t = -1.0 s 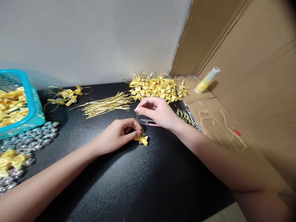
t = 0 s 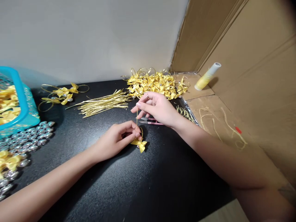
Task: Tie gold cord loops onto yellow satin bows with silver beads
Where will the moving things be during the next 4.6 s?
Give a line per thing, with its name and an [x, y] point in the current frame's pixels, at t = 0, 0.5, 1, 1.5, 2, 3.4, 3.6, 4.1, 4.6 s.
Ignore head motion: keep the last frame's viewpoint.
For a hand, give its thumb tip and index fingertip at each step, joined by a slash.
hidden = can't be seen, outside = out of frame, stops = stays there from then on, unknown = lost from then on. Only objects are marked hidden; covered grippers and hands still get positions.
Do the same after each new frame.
yellow satin bow with gold loop and silver bead: [140, 145] [140, 152] [140, 160] [143, 168] [144, 171] [138, 168] [134, 153] [95, 113] [88, 109]
length of gold cord: [137, 118] [138, 122] [138, 132] [139, 138] [140, 138] [145, 157] [149, 178] [124, 175] [90, 172]
left hand: [139, 134]/[139, 137] [140, 144]/[138, 142] [139, 149]/[142, 135] [141, 157]/[143, 140] [143, 159]/[145, 142] [143, 153]/[136, 163] [139, 140]/[135, 148] [84, 111]/[91, 113] [77, 114]/[86, 118]
right hand: [135, 104]/[140, 106] [135, 104]/[140, 106] [134, 106]/[139, 107] [133, 109]/[138, 110] [133, 108]/[138, 109] [150, 176]/[158, 178] outside [105, 125]/[110, 124] [104, 106]/[107, 120]

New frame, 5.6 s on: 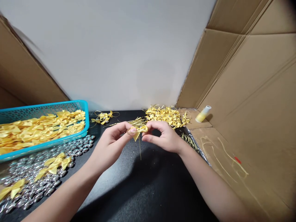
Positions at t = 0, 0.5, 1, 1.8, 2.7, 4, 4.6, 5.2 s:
yellow satin bow with gold loop and silver bead: [140, 131] [142, 133] [141, 132] [140, 133] [142, 132] [141, 152] [141, 149] [143, 151]
pink thread snips: [163, 143] [163, 143] [163, 143] [163, 143] [163, 143] [162, 143] [158, 151] [150, 150]
length of gold cord: [140, 148] [143, 152] [143, 147] [140, 152] hidden [162, 158] [165, 158] [169, 159]
left hand: [137, 130]/[136, 137] [140, 134]/[137, 139] [138, 130]/[136, 137] [137, 130]/[135, 140] [140, 133]/[137, 143] [138, 153]/[135, 161] [138, 154]/[138, 158] [139, 154]/[138, 158]
right hand: [142, 137]/[147, 139] [147, 132]/[150, 138] [146, 130]/[148, 136] [143, 129]/[146, 137] [149, 132]/[155, 143] [166, 151]/[167, 148] [164, 151]/[162, 151] [153, 151]/[157, 154]

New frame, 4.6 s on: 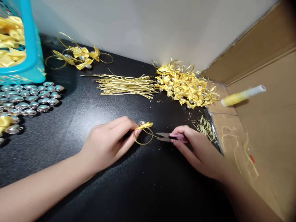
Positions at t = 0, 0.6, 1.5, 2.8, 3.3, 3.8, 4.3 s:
yellow satin bow with gold loop and silver bead: [144, 126] [147, 129] [147, 129] [147, 131] [148, 136] [150, 133] [149, 131]
pink thread snips: [172, 138] [162, 135] [161, 134] [171, 121] [178, 124] stops
length of gold cord: [173, 143] [177, 144] [175, 143] [167, 142] stops
left hand: [139, 134]/[137, 138] [140, 135]/[136, 138] [140, 135]/[136, 138] [142, 131]/[139, 144] [146, 134]/[141, 145] [141, 131]/[135, 141] [133, 125]/[127, 141]
right hand: [178, 137]/[174, 136] [164, 136]/[168, 139] [163, 134]/[167, 137] [170, 124]/[170, 121] [155, 129]/[157, 140] [158, 128]/[158, 139] [159, 127]/[160, 137]

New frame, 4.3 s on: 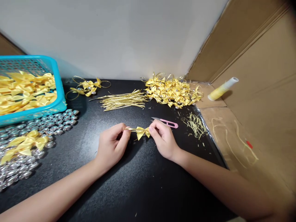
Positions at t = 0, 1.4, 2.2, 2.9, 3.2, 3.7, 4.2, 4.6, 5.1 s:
yellow satin bow with gold loop and silver bead: [142, 132] [142, 132] [142, 138] [140, 141] [141, 140] [142, 136] [142, 133] [142, 133] [141, 135]
left hand: [128, 129]/[126, 142] [136, 135]/[139, 138] [139, 137]/[135, 146] [138, 136]/[135, 145] [140, 138]/[138, 145] [138, 133]/[135, 143] [136, 132]/[134, 144] stops
right hand: [150, 127]/[152, 135] [147, 132]/[146, 135] [149, 135]/[152, 141] [146, 136]/[148, 143] [147, 138]/[150, 144] [148, 133]/[150, 141] [149, 130]/[152, 139] [149, 130]/[152, 139] [148, 133]/[148, 136]

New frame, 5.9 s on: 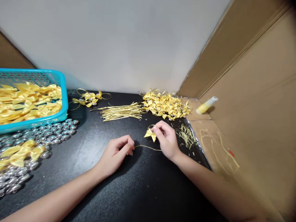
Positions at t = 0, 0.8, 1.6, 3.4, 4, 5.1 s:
yellow satin bow with gold loop and silver bead: [151, 134] [179, 96] [175, 88] hidden hidden hidden
length of gold cord: [148, 147] [148, 147] [148, 147] [148, 147] [144, 147] [137, 141]
left hand: [133, 142]/[130, 153] [136, 143]/[131, 153] [137, 143]/[131, 153] [127, 115]/[126, 107] [23, 166]/[20, 164] [138, 141]/[139, 151]
right hand: [155, 126]/[153, 132] [183, 87]/[184, 86] [175, 82]/[176, 80] [175, 138]/[172, 137] [151, 153]/[149, 149] [143, 131]/[143, 125]

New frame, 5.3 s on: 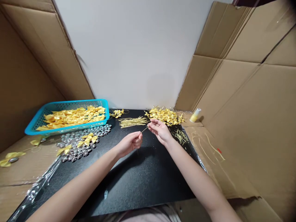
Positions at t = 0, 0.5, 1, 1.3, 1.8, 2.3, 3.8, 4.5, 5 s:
length of gold cord: [145, 129] [152, 135] [149, 131] [145, 141] [148, 139] [145, 137] [144, 137] [144, 139] [147, 136]
left hand: [142, 133]/[139, 141] [147, 128]/[148, 128] [144, 127]/[147, 130] [147, 134]/[148, 134] [149, 141]/[149, 142] [145, 137]/[146, 141] [143, 136]/[144, 139] [143, 140]/[143, 144] [146, 137]/[148, 140]
right hand: [149, 124]/[151, 121] [148, 126]/[150, 123] [151, 132]/[152, 131] [150, 137]/[149, 139] [150, 138]/[149, 140] [145, 140]/[147, 139] [148, 138]/[143, 136] [146, 139]/[144, 140] [148, 136]/[149, 137]

